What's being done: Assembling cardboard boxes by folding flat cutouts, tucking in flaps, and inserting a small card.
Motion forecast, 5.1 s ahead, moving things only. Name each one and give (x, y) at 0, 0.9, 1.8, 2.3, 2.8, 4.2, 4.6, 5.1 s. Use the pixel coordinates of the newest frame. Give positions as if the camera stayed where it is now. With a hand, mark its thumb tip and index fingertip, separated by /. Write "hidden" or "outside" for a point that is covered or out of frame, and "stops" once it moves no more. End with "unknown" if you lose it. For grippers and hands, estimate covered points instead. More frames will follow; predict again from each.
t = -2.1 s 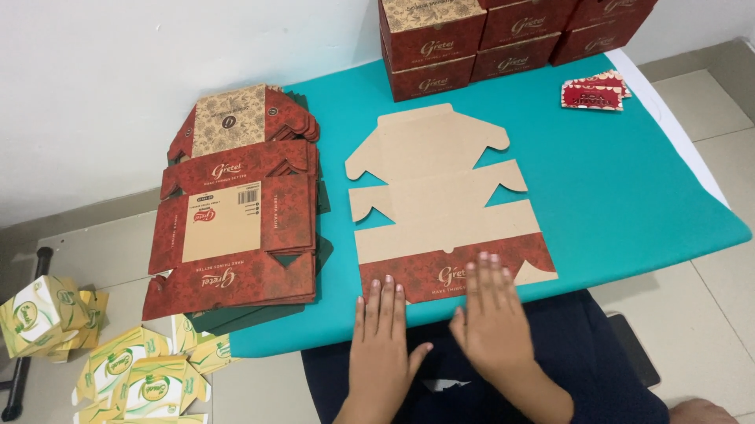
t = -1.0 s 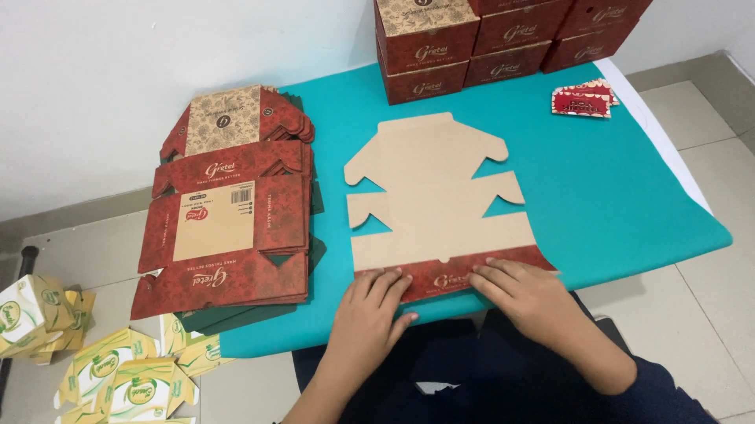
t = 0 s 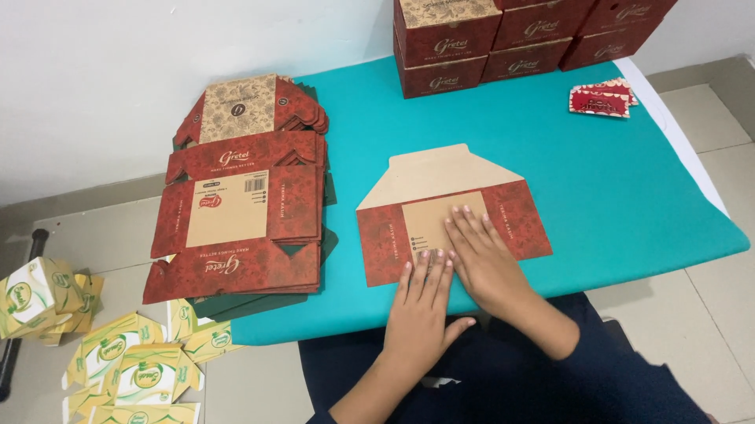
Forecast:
red and brown cardboard box cutout: (449, 216) (454, 216) (454, 215) (454, 220) (461, 214) (456, 201) stops
left hand: (474, 322)/(448, 260) (456, 320)/(435, 264) (419, 260)/(380, 199) (378, 235)/(348, 194) (419, 272)/(411, 256) (481, 319)/(441, 255) (482, 314)/(446, 257) (469, 312)/(446, 254)
right hand: (449, 255)/(450, 218) (447, 293)/(448, 250) (482, 276)/(493, 236) (482, 275)/(492, 237) (481, 276)/(494, 235) (454, 284)/(452, 248) (499, 271)/(501, 243) (460, 279)/(459, 247)

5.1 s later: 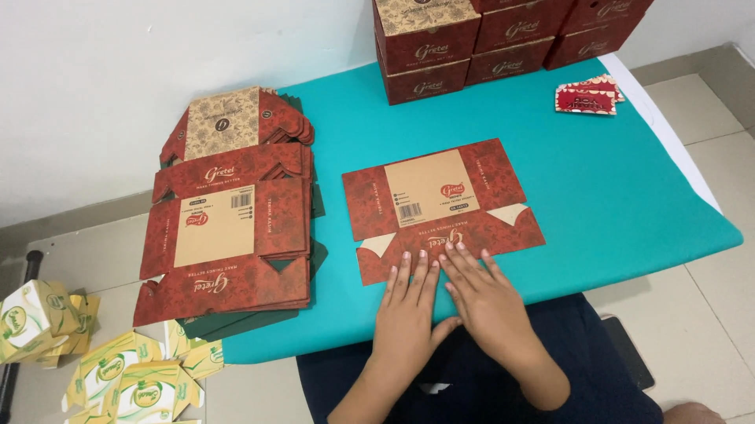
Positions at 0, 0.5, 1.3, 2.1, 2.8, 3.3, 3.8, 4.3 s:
red and brown cardboard box cutout: (439, 208) (437, 212) (439, 207) (520, 189) (483, 203) stops
left hand: (460, 320)/(432, 263) (458, 315)/(434, 270) (459, 318)/(435, 273) (414, 305)/(395, 269) (385, 292)/(388, 266) (393, 282)/(389, 252) (409, 298)/(394, 268) (414, 298)/(392, 272)
right hand: (448, 288)/(446, 255) (527, 187)/(535, 179) (521, 166)/(529, 151) (488, 269)/(475, 251) (452, 303)/(454, 276) (406, 298)/(399, 273) (416, 297)/(411, 270) (457, 312)/(459, 270)

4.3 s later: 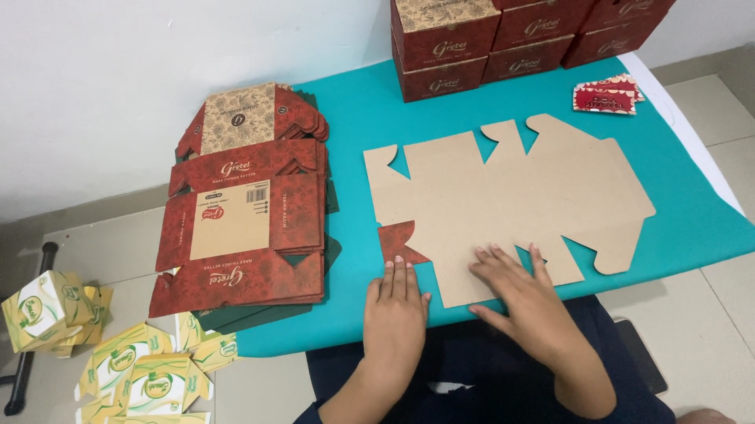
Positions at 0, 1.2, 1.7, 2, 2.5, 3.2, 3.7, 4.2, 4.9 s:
left hand: (426, 296)/(404, 269) (484, 309)/(461, 259) (483, 311)/(462, 262) (494, 316)/(463, 246) (500, 315)/(460, 246) (506, 294)/(461, 245) (502, 296)/(459, 246) (540, 310)/(522, 238) (546, 301)/(520, 242)
right hand: (470, 311)/(473, 269) (484, 242)/(489, 226) (469, 266)/(464, 249) (514, 252)/(514, 243) (511, 265)/(506, 239) (568, 270)/(587, 232) (531, 239)/(537, 227) (536, 258)/(528, 232) (543, 263)/(526, 241)

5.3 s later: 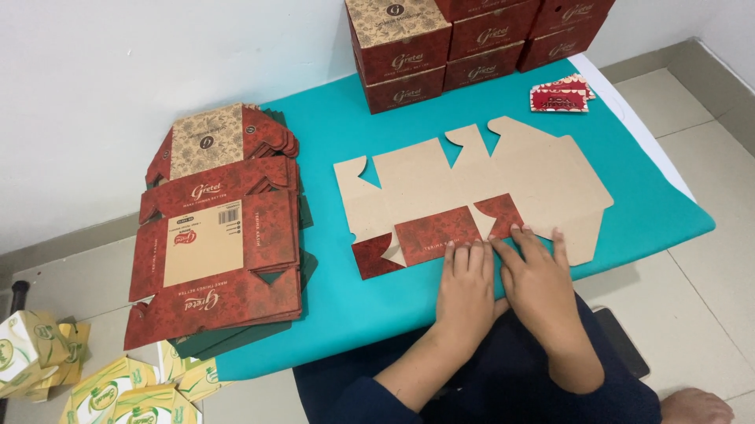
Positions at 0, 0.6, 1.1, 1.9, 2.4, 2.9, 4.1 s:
red and brown cardboard box cutout: (474, 197) (469, 196) (453, 205) (448, 209) (451, 211) (452, 209) (464, 226)
left hand: (516, 295)/(487, 243) (523, 300)/(482, 241) (507, 307)/(470, 251) (553, 289)/(507, 233) (546, 292)/(511, 236) (548, 290)/(515, 234) (458, 332)/(444, 282)
right hand: (506, 264)/(494, 242) (565, 253)/(593, 213) (521, 247)/(523, 223) (545, 232)/(550, 218) (534, 254)/(526, 238) (569, 209)/(580, 198) (515, 332)/(515, 331)

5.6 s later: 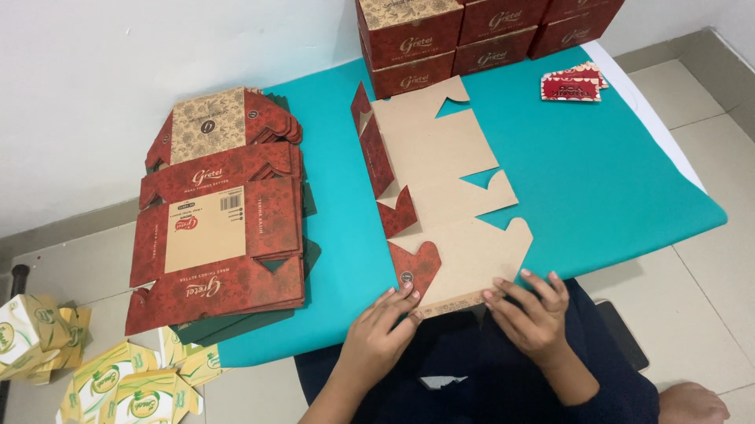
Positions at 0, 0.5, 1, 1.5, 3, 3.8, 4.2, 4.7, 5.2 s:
red and brown cardboard box cutout: (442, 200) (455, 210) (495, 211) (487, 218) (485, 217) (490, 213) stops
left hand: (420, 320)/(416, 316) (402, 323)/(396, 328) (373, 272)/(346, 241) (366, 279)/(360, 256) (406, 296)/(384, 274) (449, 292)/(432, 252) (443, 287)/(433, 251) stops
right hand: (489, 300)/(489, 294) (506, 314)/(489, 273) (451, 299)/(446, 276) (413, 265)/(404, 231) (421, 298)/(420, 259) (457, 310)/(447, 262) (474, 257)/(486, 219) (461, 260)/(457, 244) (456, 271)/(450, 248)

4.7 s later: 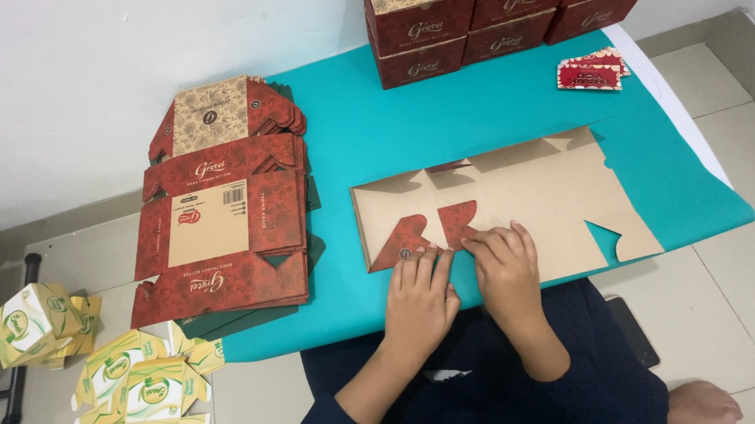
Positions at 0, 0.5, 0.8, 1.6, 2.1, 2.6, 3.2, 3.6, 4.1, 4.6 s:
red and brown cardboard box cutout: (499, 207) (501, 206) (501, 205) (498, 203) (478, 209) (480, 207) stops
left hand: (449, 285)/(445, 247) (451, 283)/(445, 245) (452, 281)/(444, 246) (495, 291)/(481, 238) (486, 289)/(455, 233) (489, 285)/(454, 231) (500, 285)/(471, 234) (495, 280)/(471, 233) stops
right hand: (470, 257)/(466, 241) (464, 269)/(459, 245) (474, 262)/(467, 247) (496, 274)/(490, 243) (543, 273)/(538, 262) (533, 307)/(519, 290) (510, 256)/(503, 228) (510, 257)/(498, 234) (531, 252)/(523, 226) (513, 260)/(491, 234)

